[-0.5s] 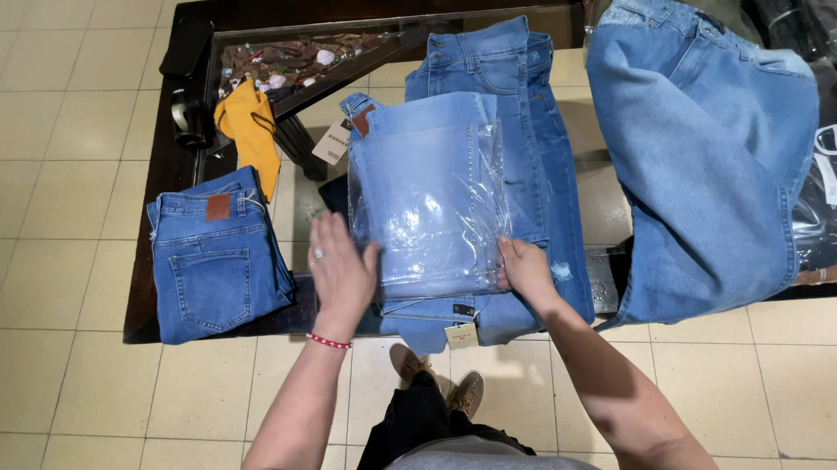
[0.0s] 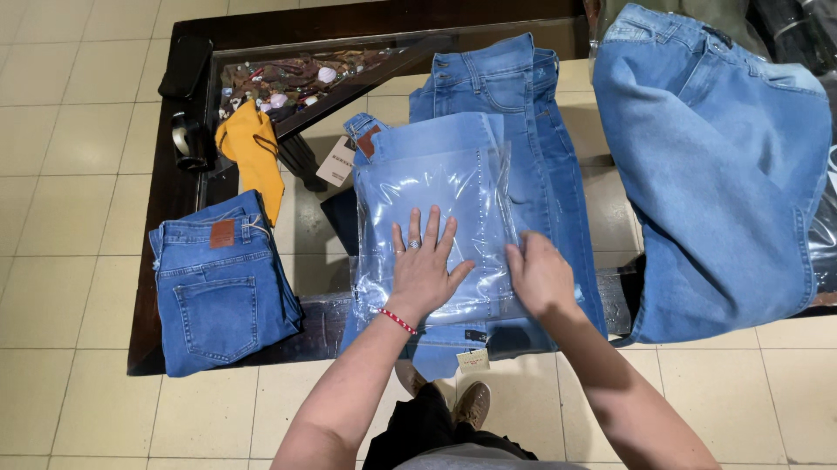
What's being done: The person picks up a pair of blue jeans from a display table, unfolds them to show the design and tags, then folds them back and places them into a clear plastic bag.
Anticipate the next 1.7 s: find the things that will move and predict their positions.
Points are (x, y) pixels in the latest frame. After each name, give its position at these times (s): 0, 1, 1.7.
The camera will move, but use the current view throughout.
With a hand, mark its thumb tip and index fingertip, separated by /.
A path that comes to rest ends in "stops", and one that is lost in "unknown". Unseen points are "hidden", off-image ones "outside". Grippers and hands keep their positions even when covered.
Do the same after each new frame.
left hand: (476, 268)/(454, 227) (445, 280)/(453, 233) (467, 267)/(456, 228)
right hand: (507, 253)/(518, 248) (389, 220)/(400, 181) (392, 208)/(395, 173)

